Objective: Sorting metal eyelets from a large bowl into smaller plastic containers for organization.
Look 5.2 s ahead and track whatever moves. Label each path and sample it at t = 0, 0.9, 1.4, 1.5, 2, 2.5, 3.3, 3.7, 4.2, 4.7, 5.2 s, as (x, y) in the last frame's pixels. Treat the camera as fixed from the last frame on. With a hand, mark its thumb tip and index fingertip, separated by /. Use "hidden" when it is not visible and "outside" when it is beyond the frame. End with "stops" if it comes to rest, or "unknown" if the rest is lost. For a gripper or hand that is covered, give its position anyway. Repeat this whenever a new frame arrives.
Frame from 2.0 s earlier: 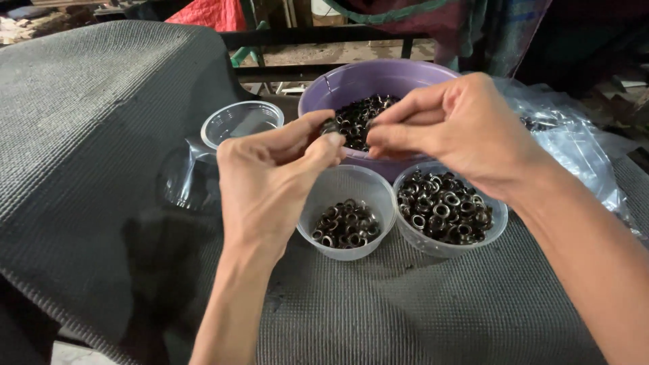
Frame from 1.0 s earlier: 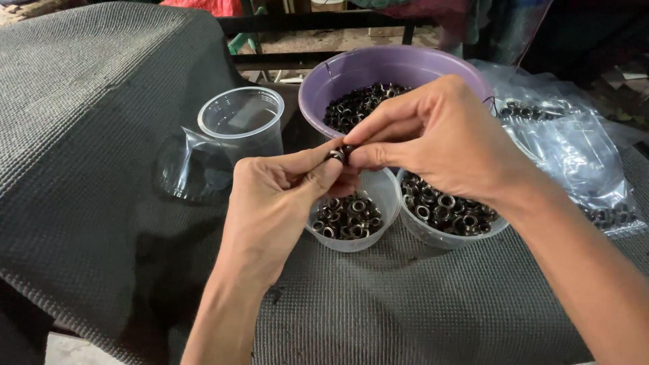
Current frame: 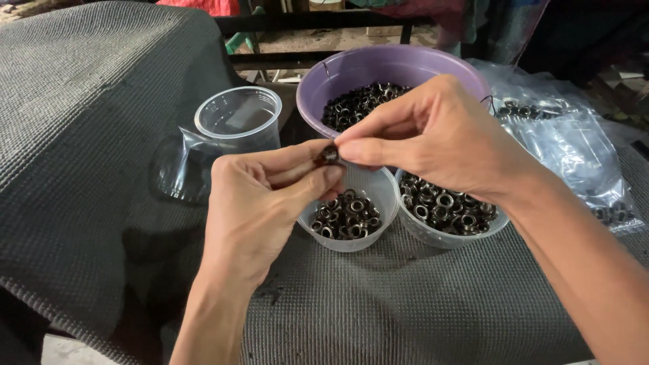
dark metal eyelet: hidden hidden (365, 158) (366, 152) (355, 152) (346, 153) (347, 169) hidden hidden hidden hidden
left hand: (342, 173)/(338, 139) (333, 194)/(342, 188) (341, 221)/(349, 223) (334, 218)/(342, 217) (353, 161)/(355, 146) (342, 155)/(351, 148) (331, 170)/(323, 146) (360, 150)/(358, 139) (364, 136)/(370, 111) (364, 130)/(380, 122) (376, 56)/(376, 53)
right hand: (343, 156)/(332, 145) (345, 178)/(349, 173) (366, 167)/(356, 155) (367, 165)/(359, 149) (355, 168)/(348, 142) (351, 169)/(344, 151) (353, 184)/(341, 166) (411, 127)/(405, 123) (406, 153)/(396, 145) (402, 135)/(397, 123) (416, 86)/(412, 71)

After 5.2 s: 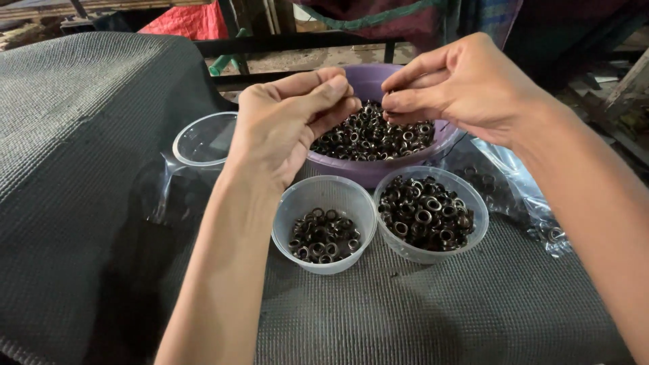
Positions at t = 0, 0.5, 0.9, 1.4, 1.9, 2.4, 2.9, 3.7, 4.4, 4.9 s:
small bunch of dark metal eyelets: (389, 94) (376, 114) (369, 132) (344, 143) (347, 142) (346, 146) (333, 156) (335, 153) (344, 145) (353, 143)
dark metal eyelet: hidden hidden hidden hidden (326, 162) (313, 174) (299, 173) hidden hidden hidden
left hand: (344, 82)/(345, 79) (337, 185)/(336, 167) (336, 200)/(336, 191) (343, 164)/(338, 150) (330, 168)/(326, 149) (307, 174)/(311, 156) (287, 169)/(301, 155) (331, 175)/(317, 172) (313, 196)/(320, 190) (318, 197)/(313, 180)
right hand: (385, 109)/(382, 94) (377, 115)/(368, 101) (367, 138)/(360, 122) (338, 154)/(335, 140) (345, 156)/(337, 137) (345, 150)/(341, 130) (333, 177)/(325, 150) (335, 170)/(325, 145) (345, 154)/(341, 129) (350, 157)/(339, 138)

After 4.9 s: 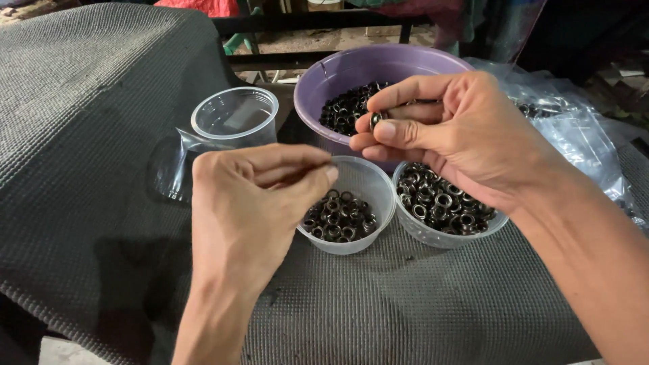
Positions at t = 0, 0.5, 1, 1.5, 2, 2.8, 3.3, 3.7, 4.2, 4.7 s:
small bunch of dark metal eyelets: (378, 120) (366, 132) (364, 139) hidden hidden hidden hidden hidden hidden hidden
small bunch of dark metal eyelets: hidden hidden hidden hidden hidden hidden (411, 77) (416, 61) (379, 71) (359, 92)
left hand: (341, 173)/(336, 155) (360, 144)/(364, 115) (340, 128)/(345, 114) (354, 145)/(354, 135) (363, 153)/(344, 183) (359, 133)/(367, 115) (352, 134)/(375, 121) (431, 46)/(415, 61) (377, 75)/(369, 63) (348, 92)/(350, 82)
right hand: (374, 134)/(364, 114) (365, 152)/(357, 132) (369, 141)/(358, 129) (364, 132)/(355, 127) (397, 116)/(392, 119) (397, 145)/(391, 143) (407, 87)/(402, 81) (410, 60)/(397, 59) (391, 77)/(370, 64) (366, 97)/(356, 90)

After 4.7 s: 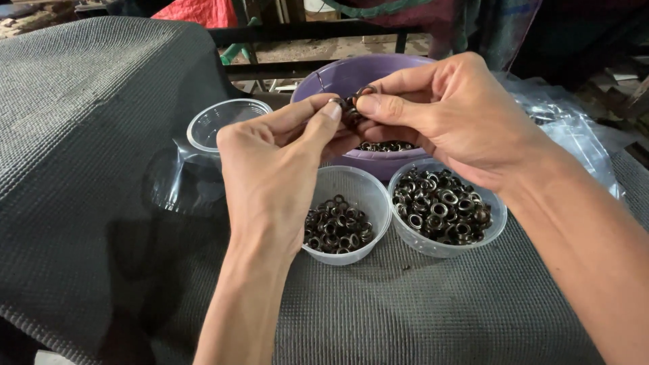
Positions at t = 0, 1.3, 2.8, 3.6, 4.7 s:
small bunch of dark metal eyelets: (352, 105) (337, 113) (353, 115) (353, 110) (364, 118)
dark metal eyelet: hidden hidden hidden (336, 130) (323, 139)
left hand: (340, 106)/(343, 96) (338, 127)/(336, 119) (235, 130)/(228, 117) (341, 133)/(338, 119) (334, 154)/(320, 131)
right hand: (359, 110)/(349, 103) (342, 119)/(342, 114) (357, 121)/(352, 116) (357, 117)/(347, 117) (360, 132)/(350, 132)

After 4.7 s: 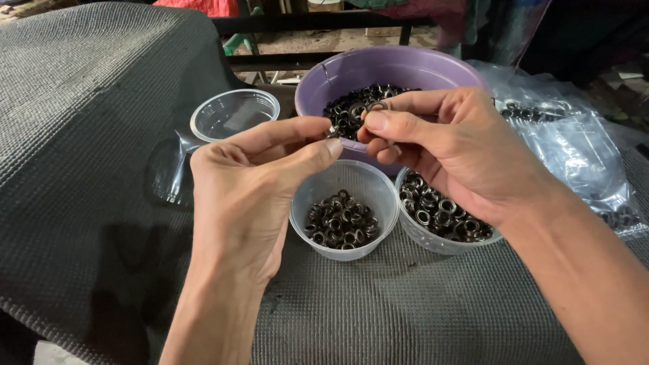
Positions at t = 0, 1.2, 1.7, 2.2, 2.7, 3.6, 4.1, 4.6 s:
small bunch of dark metal eyelets: (375, 111) (385, 149) (384, 148) (382, 146) (369, 155) (369, 140) (375, 138) hidden
dark metal eyelet: hidden hidden hidden hidden hidden hidden (310, 112) (248, 96)
left hand: (345, 147)/(330, 124) (388, 166)/(363, 150) (380, 159)/(379, 142) (369, 151)/(365, 134) (367, 161)/(380, 153) (355, 131)/(369, 134) (306, 104)/(300, 94) (242, 81)/(239, 67)
right hand: (370, 125)/(360, 125) (387, 165)/(374, 159) (374, 169)/(364, 152) (387, 157)/(379, 128) (373, 162)/(378, 139) (364, 153)/(379, 117) (361, 154)/(391, 126) (356, 156)/(362, 138)

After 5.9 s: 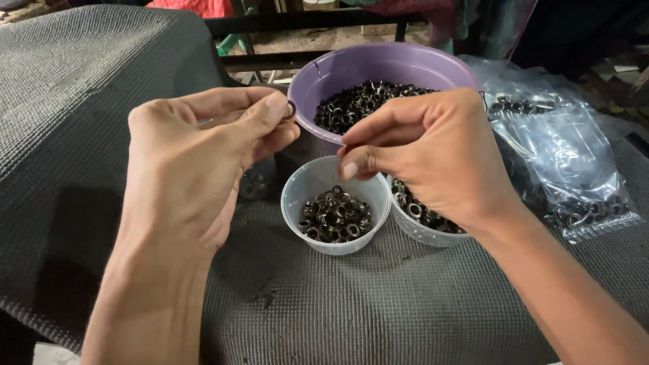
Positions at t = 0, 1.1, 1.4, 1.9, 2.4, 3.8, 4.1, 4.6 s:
small bunch of dark metal eyelets: hidden hidden hidden hidden (390, 77) (366, 117) (382, 111) hidden
left hand: (292, 95)/(286, 98) (231, 111)/(238, 117) (263, 71)/(261, 64) (348, 111)/(355, 113) (394, 79)/(387, 69) (369, 115)/(364, 109) (345, 110)/(340, 109) (357, 148)/(346, 138)
right hand: (338, 161)/(340, 146) (362, 129)/(361, 135) (420, 105)/(417, 99) (378, 138)/(372, 140) (386, 91)/(377, 83) (374, 122)/(354, 113) (387, 120)/(374, 100) (350, 156)/(343, 143)

